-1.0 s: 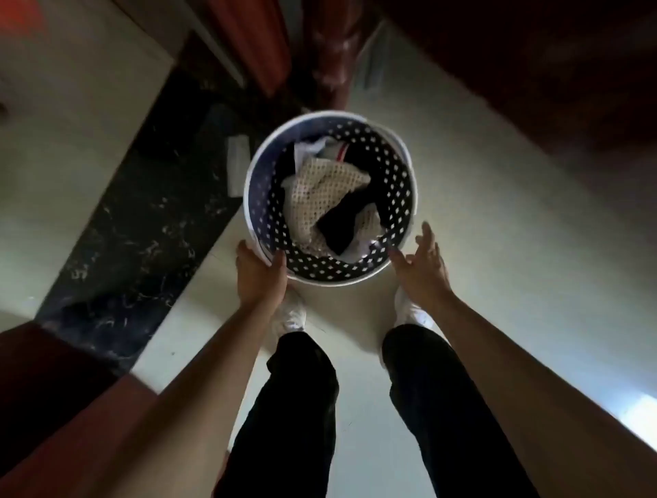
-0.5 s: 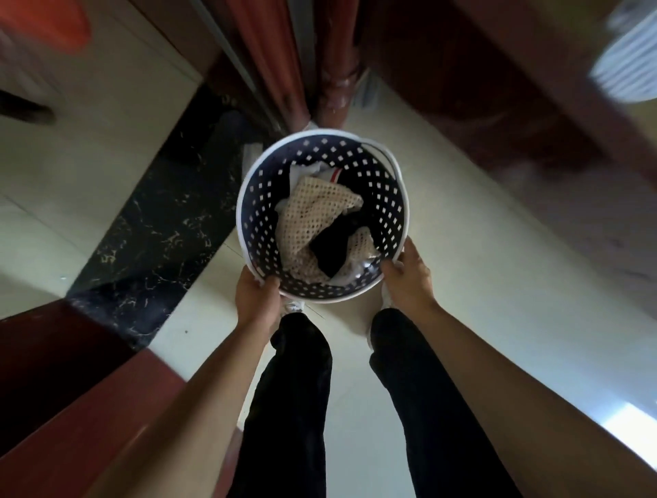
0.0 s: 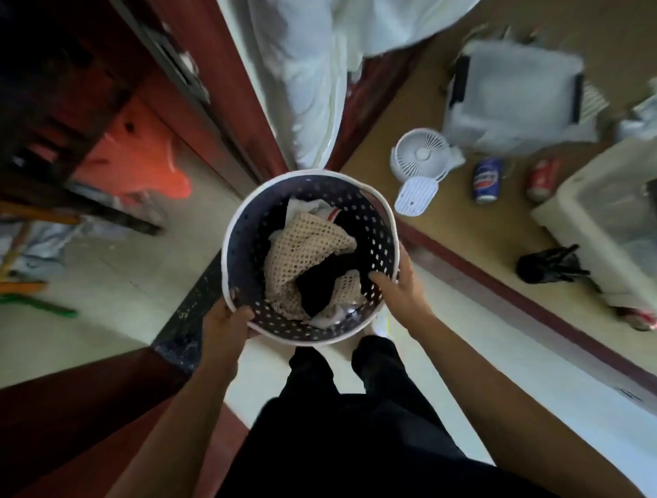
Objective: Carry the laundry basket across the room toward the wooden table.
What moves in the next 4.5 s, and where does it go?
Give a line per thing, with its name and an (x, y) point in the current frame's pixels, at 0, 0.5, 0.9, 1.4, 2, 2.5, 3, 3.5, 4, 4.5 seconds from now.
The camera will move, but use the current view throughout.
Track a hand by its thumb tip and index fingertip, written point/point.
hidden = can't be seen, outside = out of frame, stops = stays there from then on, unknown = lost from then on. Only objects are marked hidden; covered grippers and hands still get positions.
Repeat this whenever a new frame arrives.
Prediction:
purple laundry basket with clothes: (311, 258) (328, 236) (448, 447) outside outside outside hidden hidden hidden hidden
left hand: (248, 313)/(253, 303) (235, 248)/(247, 218) (359, 364)/(406, 318) outside outside outside outside unknown
right hand: (373, 275)/(386, 240) (425, 296)/(445, 234) outside outside outside outside unknown

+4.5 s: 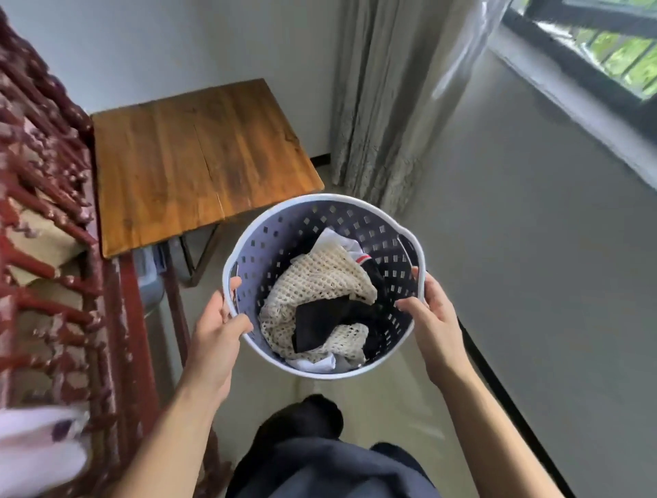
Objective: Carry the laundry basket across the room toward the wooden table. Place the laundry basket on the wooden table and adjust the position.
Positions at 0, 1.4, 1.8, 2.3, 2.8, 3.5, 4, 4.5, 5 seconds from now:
purple laundry basket with clothes: (324, 286) (176, 99) (162, 91) (165, 92) (148, 93) (113, 72) (91, 61) stops
left hand: (248, 323)/(251, 287) (132, 124)/(124, 110) (121, 116)/(120, 104) (157, 126)/(135, 127) (111, 124)/(104, 127) (111, 101)/(79, 101) (88, 88)/(58, 94) (101, 98)/(96, 104) (110, 100)/(105, 107)
right hand: (401, 309)/(395, 273) (227, 99)/(223, 88) (205, 98)/(208, 89) (202, 98)/(216, 80) (178, 100)/(198, 77) (142, 95)/(167, 68) (116, 78)/(144, 57) (123, 80)/(143, 60) (130, 68)/(142, 56)

